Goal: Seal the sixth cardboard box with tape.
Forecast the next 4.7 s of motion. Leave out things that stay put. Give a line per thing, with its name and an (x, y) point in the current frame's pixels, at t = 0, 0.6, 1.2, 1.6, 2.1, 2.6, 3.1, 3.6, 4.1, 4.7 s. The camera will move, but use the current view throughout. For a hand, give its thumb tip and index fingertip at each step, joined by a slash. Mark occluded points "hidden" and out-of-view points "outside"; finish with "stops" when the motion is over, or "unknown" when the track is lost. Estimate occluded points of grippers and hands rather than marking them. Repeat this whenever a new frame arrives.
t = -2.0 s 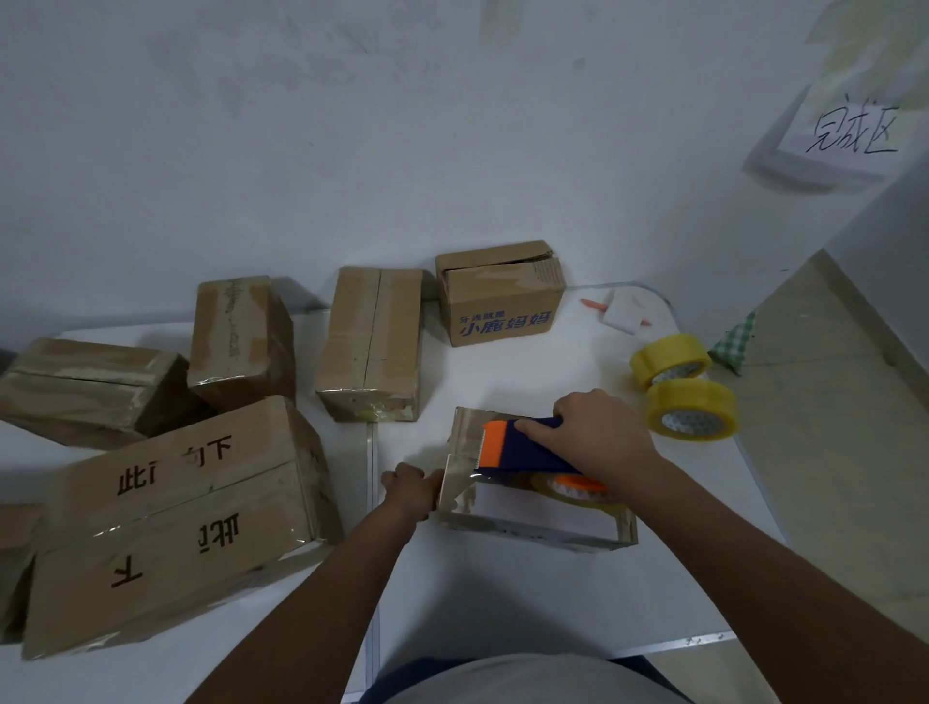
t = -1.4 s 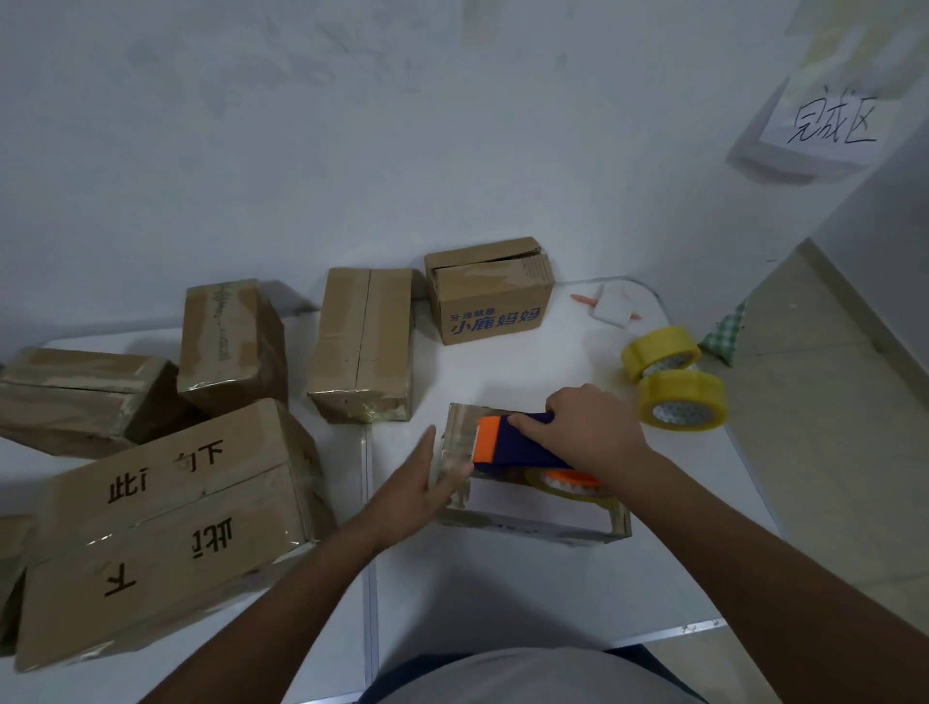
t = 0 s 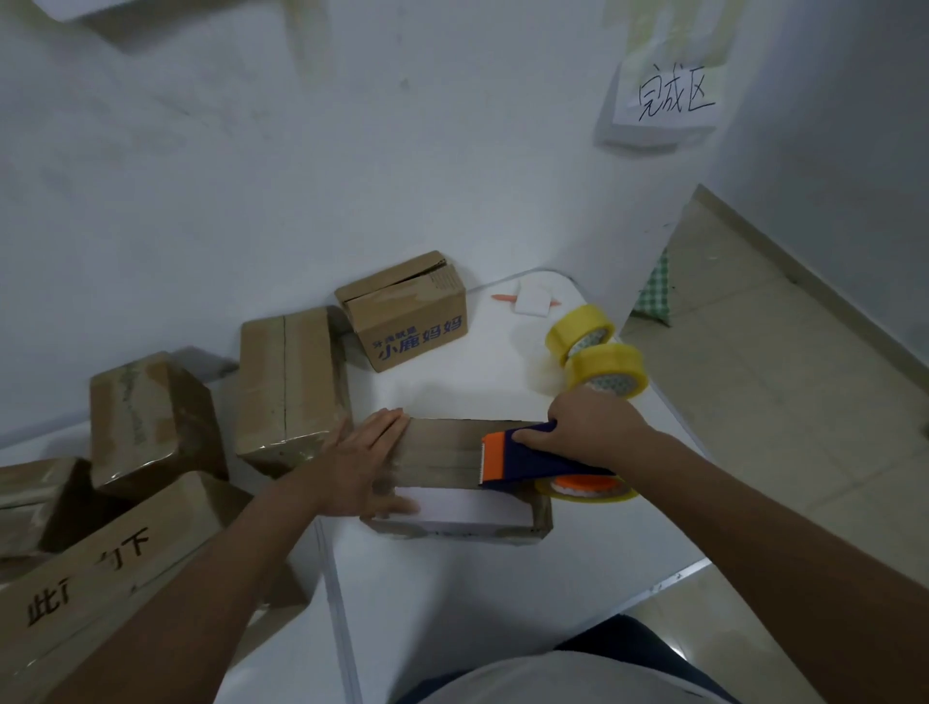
small cardboard box with white label: (457, 476) (460, 472) (454, 469) (430, 429) (430, 429) (435, 424) (433, 426) (431, 423) (429, 423) (439, 432)
orange and blue tape dispenser: (549, 462) (568, 465) (599, 484) (544, 490) (558, 498) (583, 519) (606, 530) (577, 516) (553, 495) (569, 464)
left hand: (421, 502)/(406, 410) (453, 439)/(435, 401) (487, 455)/(477, 421) (461, 426)/(458, 387) (476, 446)/(468, 405) (521, 458)/(498, 418) (518, 463)/(496, 419) (502, 463)/(495, 412) (503, 462)/(495, 413) (477, 524)/(474, 446)
right hand: (513, 429)/(573, 432) (537, 433)/(595, 447) (584, 456)/(604, 473) (542, 461)/(558, 487) (558, 476)/(577, 498) (578, 492)/(599, 517) (605, 506)/(620, 527) (570, 493)/(571, 477) (548, 470)/(557, 476) (563, 492)/(557, 466)

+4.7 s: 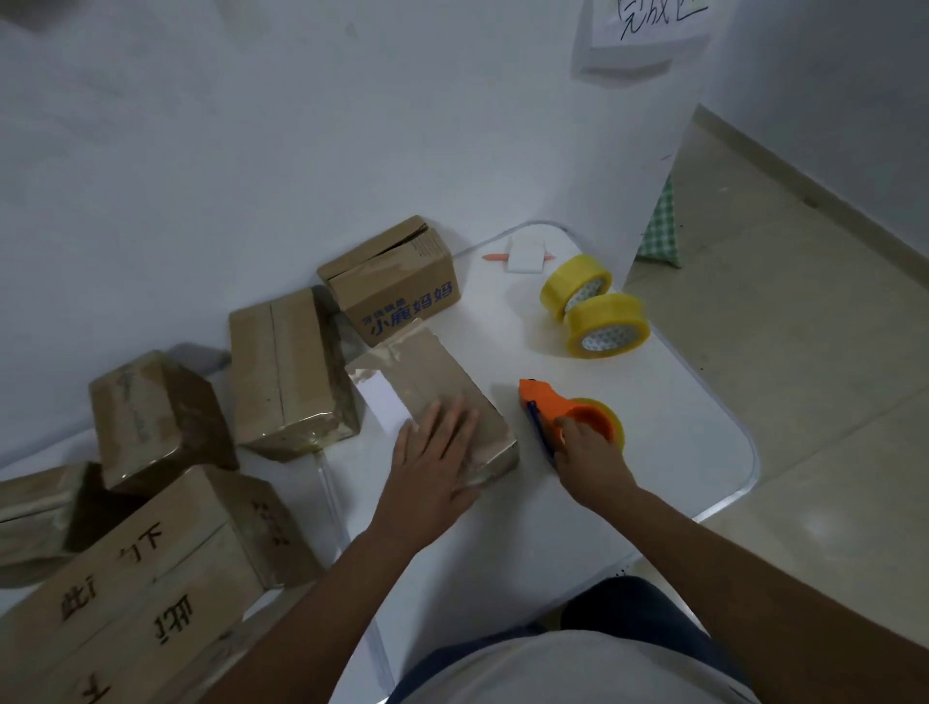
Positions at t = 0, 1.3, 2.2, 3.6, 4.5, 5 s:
small cardboard box with white label: (433, 404) (425, 413) (433, 375) stops
orange and blue tape dispenser: (570, 422) (569, 418) (536, 390) (571, 394) (574, 386) (555, 408)
left hand: (480, 491)/(469, 414) (406, 501)/(430, 450) (450, 368)/(472, 376) (381, 427)/(388, 430) (378, 449)/(387, 451) (397, 430)/(381, 453)
right hand: (566, 451)/(559, 425) (547, 435)/(549, 442) (527, 352)/(557, 383) (530, 367)/(586, 381) (534, 367)/(591, 367) (513, 389)/(572, 391)

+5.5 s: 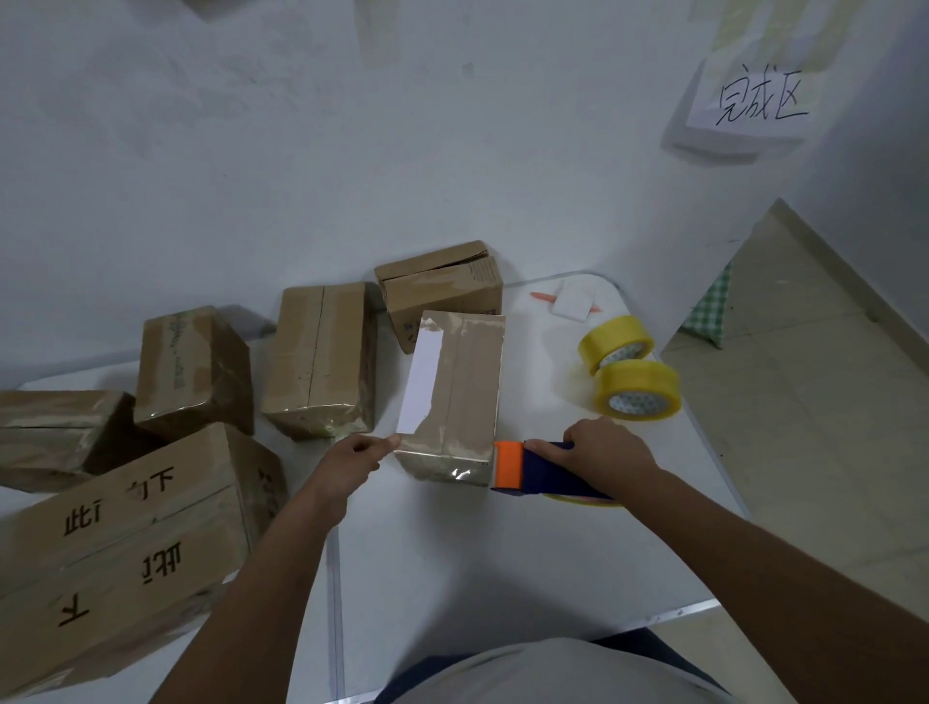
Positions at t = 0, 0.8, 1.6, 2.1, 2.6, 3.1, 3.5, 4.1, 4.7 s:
small cardboard box with white label: (453, 395) (451, 398) (459, 387) (462, 389) (459, 386) (458, 391) (455, 392) (430, 418) (424, 424)
orange and blue tape dispenser: (559, 470) (556, 475) (570, 475) (606, 480) (596, 473) (576, 467) (588, 438) (572, 458) (572, 458)
left hand: (393, 437)/(392, 449) (369, 466)/(410, 448) (492, 436)/(495, 392) (495, 439)/(496, 392) (505, 443)/(490, 388) (504, 443)/(491, 388) (503, 447)/(488, 391) (470, 441)/(471, 407) (462, 444)/(470, 411)
right hand: (528, 438)/(576, 461) (528, 442)/(583, 469) (548, 445)/(595, 471) (584, 451)/(632, 480) (585, 451)/(618, 459) (570, 440)/(602, 457) (587, 438)/(601, 445) (512, 478)/(503, 489) (526, 480)/(540, 460)

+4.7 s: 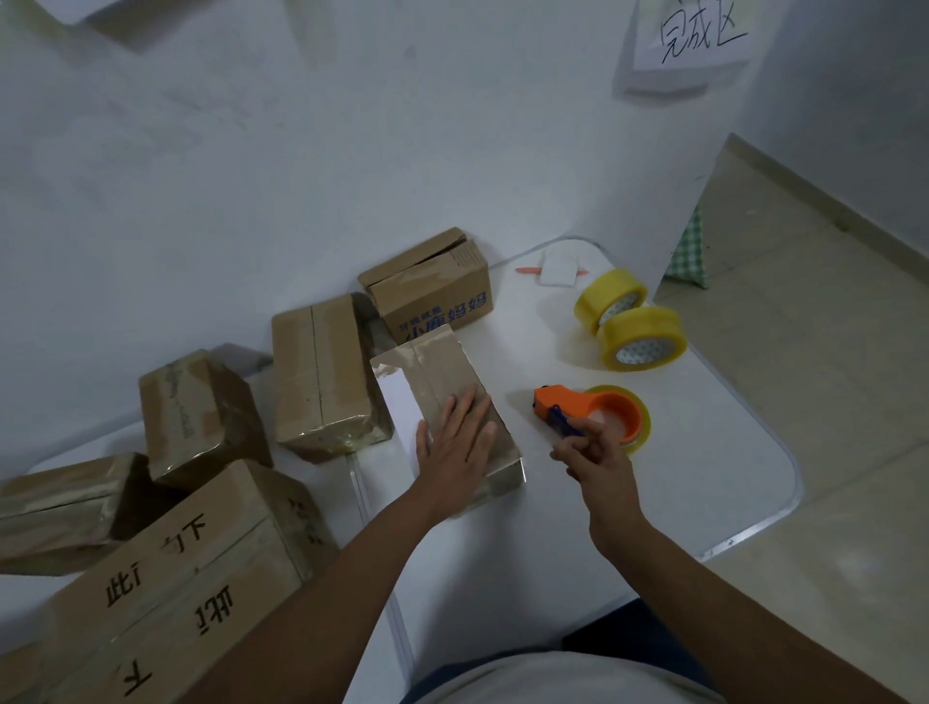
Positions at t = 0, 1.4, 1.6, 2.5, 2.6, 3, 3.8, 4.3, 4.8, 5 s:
left hand: (486, 426)/(486, 393) (506, 474)/(485, 415) (503, 473)/(483, 417) (504, 473)/(483, 417) (505, 472)/(483, 419) (504, 485)/(492, 427) (374, 512)/(408, 513) (393, 513)/(406, 517) (392, 507)/(402, 509) (406, 496)/(416, 496)
right hand: (557, 447)/(566, 424) (528, 424)/(530, 404) (513, 425)/(514, 404) (526, 465)/(517, 445) (523, 464)/(519, 454) (514, 469)/(523, 464) (441, 505)/(418, 453) (439, 506)/(429, 454) stops

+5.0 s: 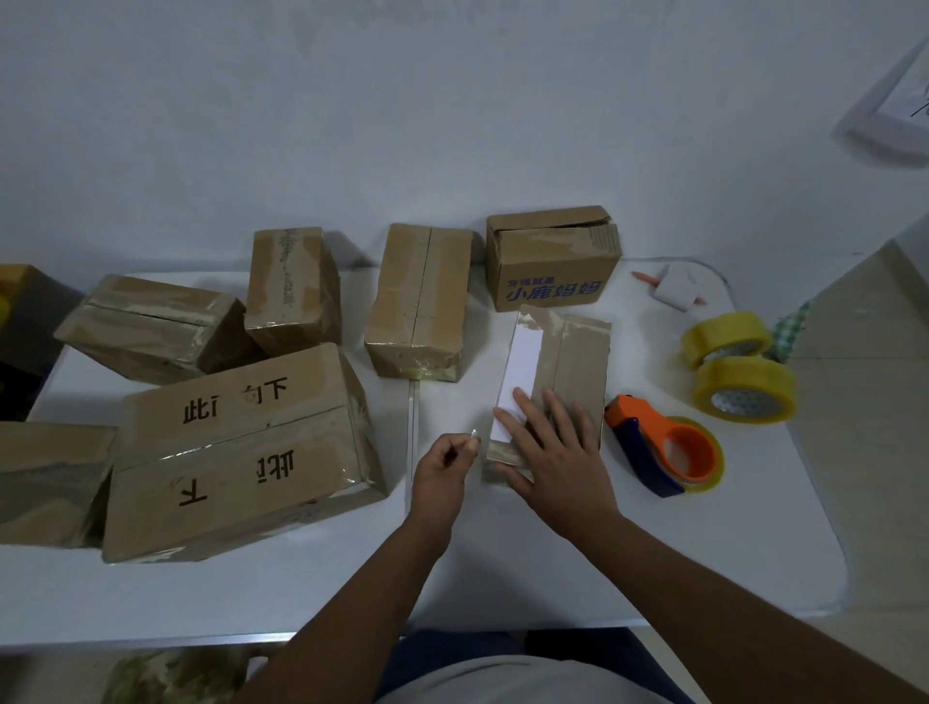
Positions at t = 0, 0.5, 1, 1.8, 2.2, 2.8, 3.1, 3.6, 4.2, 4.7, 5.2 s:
small cardboard box with white label: (550, 392) (550, 391) (548, 390) (550, 399) (534, 411) (528, 414) (545, 427) (562, 425) (554, 368) (558, 368) (577, 359)
orange and blue tape dispenser: (663, 446) (663, 446) (663, 446) (663, 446) (663, 446) (663, 446) (663, 446) (663, 446) (665, 442) (663, 436) (669, 413)
left hand: (474, 441)/(482, 445) (469, 441)/(483, 433) (484, 471)/(494, 439) (501, 450)/(485, 438) (565, 448)/(532, 387) (474, 459)/(536, 434) (486, 461)/(549, 445) (572, 493)/(568, 434) (540, 440)/(551, 401) (539, 439)/(553, 409) (584, 364)/(594, 377)
right hand: (503, 463)/(507, 411) (502, 463)/(506, 412) (500, 464)/(507, 413) (532, 428)/(536, 378) (564, 431)/(557, 407) (615, 415)/(621, 388) (613, 411)/(617, 382) (626, 456)/(626, 449) (653, 433)/(651, 435) (671, 442)/(681, 454) (710, 381)/(708, 418)

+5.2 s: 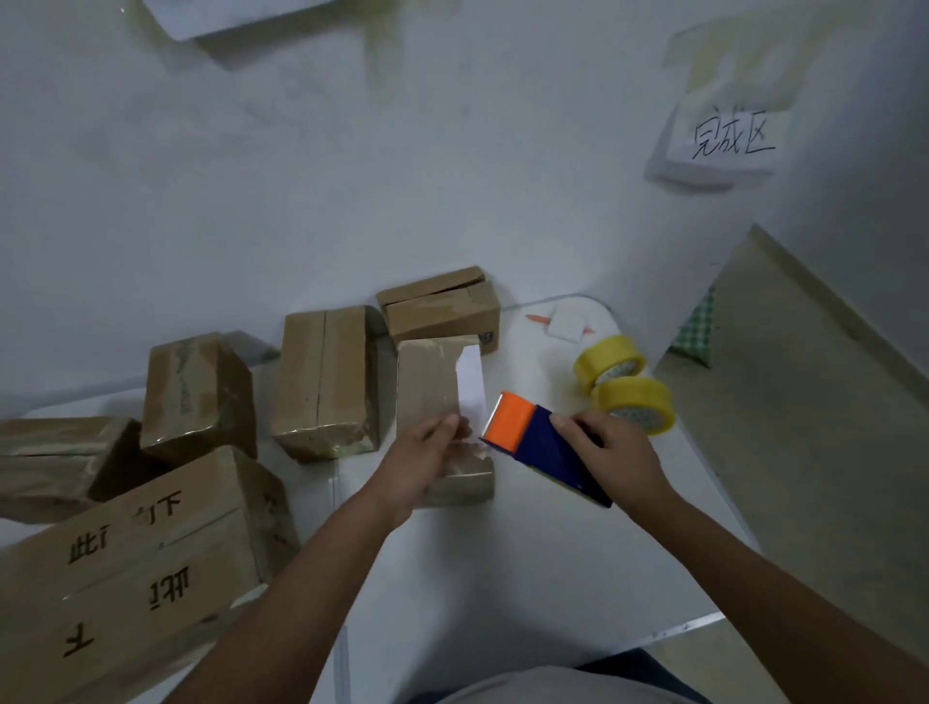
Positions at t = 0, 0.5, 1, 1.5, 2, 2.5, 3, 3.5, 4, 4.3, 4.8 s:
orange and blue tape dispenser: (547, 447) (536, 452) (538, 461) (563, 476) (580, 480) (587, 469) (580, 462) (565, 463) (561, 463) (561, 463) (569, 465)
left hand: (455, 419)/(472, 428) (465, 422)/(476, 421) (454, 426)/(465, 429) (400, 446)/(401, 449) (339, 460)/(345, 461) (367, 472)/(359, 477) (401, 465)/(366, 474) (400, 464)/(370, 473) (340, 503)/(367, 483) (351, 497)/(373, 437) (483, 456)/(501, 418)
right hand: (556, 415)/(565, 448) (539, 413)/(546, 438) (516, 433)/(546, 448) (530, 440)/(575, 465) (547, 452)/(595, 468) (553, 437)/(600, 458) (547, 436)/(593, 450) (530, 439)/(583, 451) (525, 441)/(578, 450) (528, 441)/(581, 451) (537, 441)/(592, 454)

